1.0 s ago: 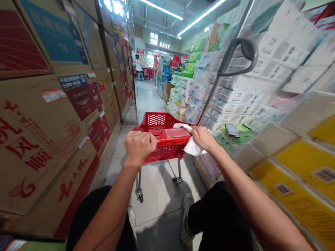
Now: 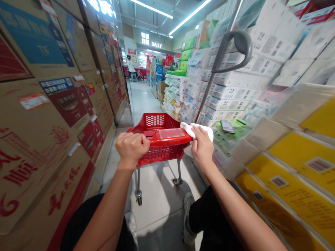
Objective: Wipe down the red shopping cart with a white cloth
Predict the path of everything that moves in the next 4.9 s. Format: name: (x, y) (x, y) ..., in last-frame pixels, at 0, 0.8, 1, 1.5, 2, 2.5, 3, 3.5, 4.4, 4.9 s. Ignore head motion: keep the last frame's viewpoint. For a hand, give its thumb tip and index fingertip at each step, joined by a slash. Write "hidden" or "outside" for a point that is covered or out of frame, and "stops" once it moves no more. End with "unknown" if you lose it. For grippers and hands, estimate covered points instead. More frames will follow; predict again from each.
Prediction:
red shopping cart: (160, 142) (158, 142) (156, 142) (161, 141) (163, 138) (165, 140) (158, 148) (152, 147) (155, 148) (155, 149)
white cloth: (197, 132) (182, 133) (187, 133) (187, 137) (201, 152) (179, 142) (179, 143) (180, 141) (168, 154) (172, 155)
left hand: (142, 138)/(142, 144) (144, 138)/(143, 143) (137, 136)/(136, 141) (131, 133)/(129, 121) (190, 141)/(183, 140) (165, 147)/(159, 146) (133, 146)/(127, 150) (134, 140)/(119, 145) (137, 140)/(121, 144) (131, 141)/(118, 144)
right hand: (196, 141)/(190, 129) (187, 147)/(181, 132) (192, 144)/(184, 131) (196, 149)/(184, 141) (209, 149)/(205, 149) (185, 141)/(176, 135) (183, 146)/(181, 145) (185, 133)/(179, 132) (169, 145)/(166, 148) (172, 144)/(174, 148)

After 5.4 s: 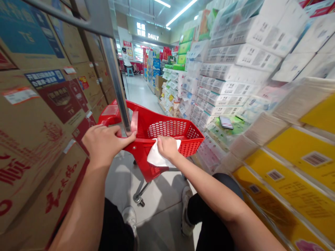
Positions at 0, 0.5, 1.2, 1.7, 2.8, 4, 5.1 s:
red shopping cart: (155, 142) (157, 142) (157, 141) (160, 140) (157, 139) (150, 139) (144, 138)
white cloth: (161, 154) (186, 148) (164, 151) (176, 148) (178, 150) (153, 152) (146, 151)
left hand: (132, 134)/(118, 137) (131, 130)/(119, 133) (133, 129)/(120, 133) (141, 128)/(128, 132) (157, 144)/(159, 137) (144, 143)/(144, 138) (137, 142)/(138, 138)
right hand: (159, 139)/(160, 143) (186, 136)/(187, 141) (165, 137)/(166, 142) (177, 135)/(177, 139) (179, 139)/(180, 142) (154, 143)/(157, 142) (145, 142)/(149, 141)

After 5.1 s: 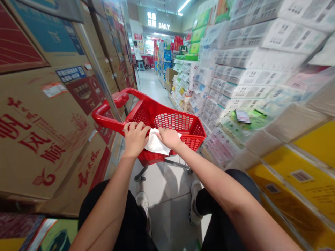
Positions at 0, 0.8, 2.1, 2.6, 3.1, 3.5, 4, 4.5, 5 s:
white cloth: (158, 142) (187, 146) (179, 148) (187, 151) (203, 135) (189, 141) (184, 149) (175, 149) (184, 151)
left hand: (150, 133)/(151, 129) (152, 135)/(151, 130) (163, 139)/(165, 133) (170, 146)/(174, 139) (166, 138)/(163, 141) (162, 138)/(158, 126) (153, 138)/(155, 127) (154, 136)/(157, 129) (155, 136)/(159, 131)
right hand: (157, 134)/(161, 133) (187, 138)/(190, 138) (176, 140)/(180, 139) (182, 141)/(182, 141) (213, 125)/(205, 127) (190, 155)/(184, 145) (183, 154)/(180, 152) (179, 144)/(178, 150) (170, 161)/(171, 156)

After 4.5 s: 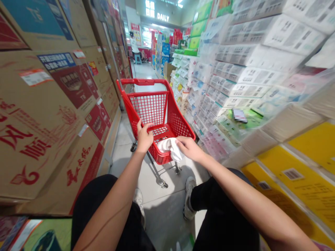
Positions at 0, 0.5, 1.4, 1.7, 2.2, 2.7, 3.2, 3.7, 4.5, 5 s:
red shopping cart: (156, 124) (157, 125) (158, 124) (158, 125) (159, 124) (158, 126) (162, 125) (162, 124) (166, 125) (164, 125)
white cloth: (172, 147) (180, 149) (181, 148) (178, 153) (188, 143) (181, 150) (179, 148) (167, 154) (164, 159) (180, 141)
left hand: (151, 132)/(154, 125) (151, 133)/(155, 127) (150, 133)/(154, 130) (151, 132)/(155, 130) (150, 132)/(154, 130) (145, 131)/(147, 132) (165, 140)/(166, 139) (160, 144)/(156, 148) (158, 150)/(158, 154) (156, 149)/(156, 154)
right hand: (176, 141)/(175, 147) (166, 158)/(167, 154) (174, 148)/(176, 151) (163, 152)/(166, 154) (180, 146)/(182, 149) (178, 151)/(181, 150) (174, 147)/(177, 150) (163, 150)/(168, 151) (161, 160)/(164, 154) (177, 134)/(178, 137)

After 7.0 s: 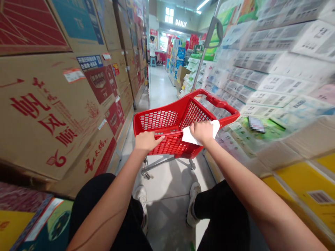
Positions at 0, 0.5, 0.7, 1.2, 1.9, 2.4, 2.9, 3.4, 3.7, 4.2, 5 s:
white cloth: (198, 133) (183, 135) (199, 131) (180, 138) (185, 135) (174, 141) (204, 137) (177, 143) (202, 138) (178, 145) (197, 142)
left hand: (165, 137)/(154, 137) (164, 136)/(157, 134) (165, 141)/(158, 136) (161, 139)/(156, 137) (166, 139)/(159, 137) (162, 137)/(159, 139) (167, 143)/(160, 138) (163, 142)/(159, 140) (167, 144)/(159, 140) (165, 143)/(160, 142) (168, 145)/(160, 141)
right hand: (191, 124)/(195, 128) (179, 127)/(183, 130) (193, 123)/(196, 127) (176, 129)/(179, 133) (181, 128)/(184, 132) (168, 133)/(171, 137) (197, 129)/(198, 132) (175, 136)/(178, 137) (197, 131)/(200, 133) (174, 138)/(178, 139) (192, 134)/(195, 137)

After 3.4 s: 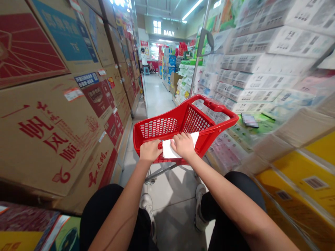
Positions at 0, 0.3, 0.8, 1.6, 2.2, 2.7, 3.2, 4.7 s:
white cloth: (176, 146) (199, 139) (177, 148) (195, 143) (176, 148) (186, 144) (206, 135) (200, 137)
right hand: (173, 140)/(176, 141) (194, 133)/(196, 135) (172, 142)/(177, 143) (189, 137)/(193, 139) (172, 141)/(176, 142) (180, 137)/(183, 140) (202, 129)/(204, 132) (195, 131)/(198, 134)

